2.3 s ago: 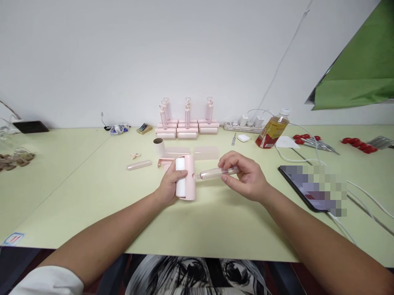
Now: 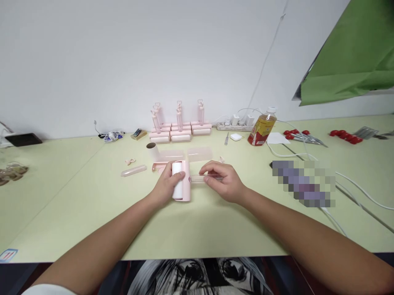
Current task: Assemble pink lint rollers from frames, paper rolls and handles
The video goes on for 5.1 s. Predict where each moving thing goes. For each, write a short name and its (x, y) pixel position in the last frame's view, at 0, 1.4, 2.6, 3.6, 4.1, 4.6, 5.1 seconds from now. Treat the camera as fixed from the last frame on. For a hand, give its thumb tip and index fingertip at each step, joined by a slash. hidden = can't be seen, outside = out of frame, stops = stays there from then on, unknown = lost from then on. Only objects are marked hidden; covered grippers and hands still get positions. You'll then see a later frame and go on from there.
pink lint roller head with paper roll: (181, 180) (158, 189) (151, 184) (182, 170) (187, 166) (193, 163) (191, 164)
translucent pink roller handle: (204, 179) (188, 197) (190, 192) (154, 163) (160, 163) stops
translucent roller cover: (200, 154) (200, 154) (200, 154) (210, 160) (204, 166) stops
left hand: (185, 171)/(182, 163) (189, 200)/(185, 203) (182, 189)/(183, 191) (144, 152)/(157, 160) (154, 157)/(162, 161) (161, 160)/(167, 161) (159, 157)/(165, 160)
right hand: (206, 178)/(201, 176) (195, 197)/(200, 197) (190, 189)/(198, 211) (210, 161)/(210, 153) (205, 172)/(200, 155) (203, 173)/(205, 148) (202, 176)/(205, 151)

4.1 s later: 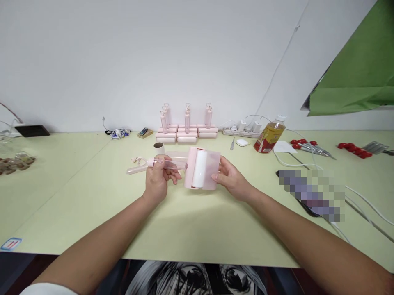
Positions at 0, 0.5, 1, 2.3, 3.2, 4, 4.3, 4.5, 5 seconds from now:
pink lint roller head with paper roll: (196, 169) (201, 166) (199, 167) (168, 136) (167, 142) stops
translucent pink roller handle: (169, 164) (171, 165) (170, 162) (162, 118) (164, 128) stops
translucent roller cover: (211, 170) (215, 167) (213, 168) (169, 139) (169, 146) stops
translucent pink roller handle: (137, 170) (137, 170) (137, 170) (137, 170) (139, 170) (150, 179) (197, 187) (200, 183) (212, 179)
pink handle cap with hanging loop: (135, 160) (135, 160) (135, 160) (135, 160) hidden hidden hidden hidden (188, 184)
left hand: (163, 157)/(170, 161) (170, 160)/(174, 162) (168, 157)/(173, 161) (164, 114)/(160, 118) (145, 160)/(137, 160) (159, 178)/(152, 181) (204, 191)/(193, 189) (200, 192)/(200, 183) (194, 193)/(194, 183)
right hand: (212, 175)/(207, 158) (210, 177)/(212, 152) (209, 180)/(212, 155) (202, 179)/(202, 164) (201, 182)/(198, 170) (200, 184)/(196, 176) (199, 191)/(195, 186) (204, 180)/(201, 176) (213, 162)/(212, 163)

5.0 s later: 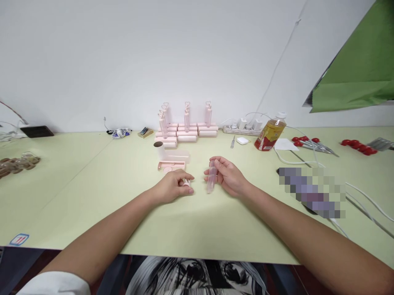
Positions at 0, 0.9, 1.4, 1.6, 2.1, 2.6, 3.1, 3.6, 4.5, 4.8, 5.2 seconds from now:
translucent pink roller handle: (211, 177) (203, 187) (203, 188) (203, 188) (202, 186) (198, 191) (206, 185) (205, 190) (199, 193) (200, 195) (201, 187)
pink handle cap with hanging loop: (187, 182) (192, 186) (192, 187) (192, 187) (191, 185) (200, 201) (193, 184) (194, 189) (193, 193) (193, 190) (191, 185)
left hand: (194, 191)/(194, 181) (196, 193)/(196, 188) (197, 193)/(195, 191) (197, 194)/(196, 191) (197, 192)/(197, 190) (204, 204)/(200, 202) (197, 191)/(196, 187) (198, 195)/(194, 192) (196, 200)/(190, 195) (196, 200)/(192, 197) (196, 192)/(196, 186)
right hand: (213, 160)/(211, 161) (201, 196)/(197, 186) (199, 195)/(196, 187) (199, 196)/(196, 186) (200, 192)/(196, 185) (200, 190)/(195, 183) (203, 191)/(199, 186) (201, 194)/(200, 192) (199, 197)/(200, 198) (197, 197)/(200, 200) (200, 192)/(198, 189)

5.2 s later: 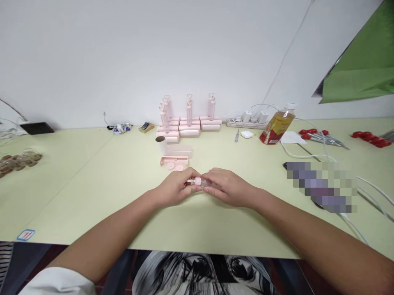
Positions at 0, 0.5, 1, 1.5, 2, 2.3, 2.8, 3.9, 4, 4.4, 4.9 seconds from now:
translucent pink roller handle: (207, 183) (206, 188) (206, 196) (216, 166) (214, 169) (224, 162) stops
pink handle cap with hanging loop: (196, 181) (196, 187) (198, 196) (208, 170) (207, 172) (206, 173) (206, 173) hidden hidden hidden hidden
white paper roll: (161, 146) (161, 146) (161, 146) (161, 146) (158, 146) (187, 152) (217, 165) (209, 175) stops
round pink end cap: (179, 167) (179, 167) (179, 167) (179, 167) (179, 167) hidden hidden (185, 165) (185, 167) (187, 167) (196, 173)
left hand: (201, 188)/(200, 181) (201, 194)/(192, 190) (199, 201)/(192, 198) (178, 157)/(177, 149) (155, 143)/(155, 140) (176, 149)/(174, 155) (184, 174)/(183, 169) (188, 167)/(192, 162) (189, 167)/(194, 163) (190, 167)/(184, 171) (195, 178)/(196, 171)
right hand: (205, 188)/(202, 185) (205, 193)/(207, 192) (203, 202)/(207, 201) (213, 171)/(209, 167) (216, 167)/(207, 162) (206, 178)/(209, 150) (214, 172)/(216, 160) (204, 185)/(202, 173) (203, 185)/(202, 173) (202, 186)/(200, 174) (200, 187)/(200, 177)

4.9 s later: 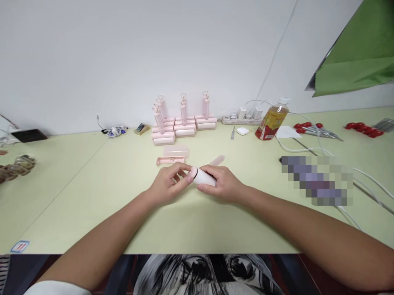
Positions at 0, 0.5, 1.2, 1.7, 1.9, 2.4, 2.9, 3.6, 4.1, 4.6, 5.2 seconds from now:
white paper roll: (204, 177) (204, 178) (204, 174) (205, 173) (206, 174) (207, 179) (206, 166) (203, 169) (200, 174) (202, 172) (202, 172)
round pink end cap: (193, 173) (193, 174) (195, 169) (197, 168) (198, 166) (207, 162) hidden hidden (214, 187) hidden hidden
round pink end cap: hidden hidden hidden hidden hidden hidden (180, 170) (186, 166) (186, 165) (191, 161) hidden
pink roller frame: (171, 160) (171, 160) (171, 160) (171, 160) (171, 160) (171, 160) (171, 160) (171, 160) (171, 160) (171, 160) (177, 169)
left hand: (191, 178)/(192, 171) (192, 180)/(194, 172) (191, 181)/(183, 158) (189, 181)/(189, 162) (176, 177)/(173, 172) (172, 179)/(167, 180) (181, 172)/(172, 177) (187, 172)/(187, 159) (189, 176)/(187, 158) (185, 173)/(187, 161) (175, 169)/(172, 168)
right hand: (198, 187)/(197, 177) (198, 188)/(197, 177) (199, 183)/(198, 173) (199, 180)/(198, 171) (200, 179)/(200, 161) (203, 174)/(206, 163) (211, 165)/(214, 159) (207, 172)/(205, 165) (201, 180)/(196, 171) (201, 176)/(197, 167) (200, 174)/(196, 162)

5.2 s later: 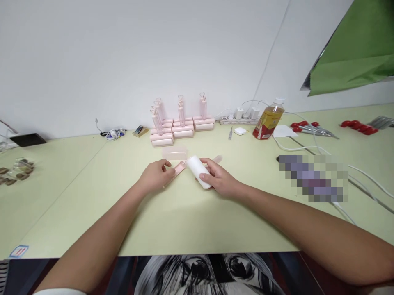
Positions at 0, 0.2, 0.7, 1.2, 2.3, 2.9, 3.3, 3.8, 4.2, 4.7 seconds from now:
white paper roll: (200, 172) (201, 172) (204, 169) (196, 178) (201, 179) (197, 181) (201, 186) (201, 191) (201, 193) (200, 196)
round pink end cap: hidden hidden (202, 186) (192, 197) hidden hidden hidden hidden hidden hidden
pink roller frame: (175, 170) (183, 182) (182, 177) (182, 179) (181, 186) (185, 188) (190, 194) (192, 200) (192, 202) (191, 204)
left hand: (174, 170)/(171, 169) (178, 183)/(177, 174) (184, 177)/(182, 171) (183, 176)/(180, 156) (179, 166)/(181, 168) (187, 164)/(187, 171) (189, 176)/(196, 171) (188, 181)/(191, 181) (188, 182)/(189, 183) (188, 185)/(187, 185)
right hand: (199, 175)/(195, 163) (199, 177)/(198, 157) (203, 167)/(209, 158) (195, 177)/(202, 166) (196, 182)/(202, 162) (192, 188)/(196, 165) (200, 197)/(191, 168) (205, 206)/(188, 176) (206, 209)/(188, 179) (204, 215)/(186, 177)

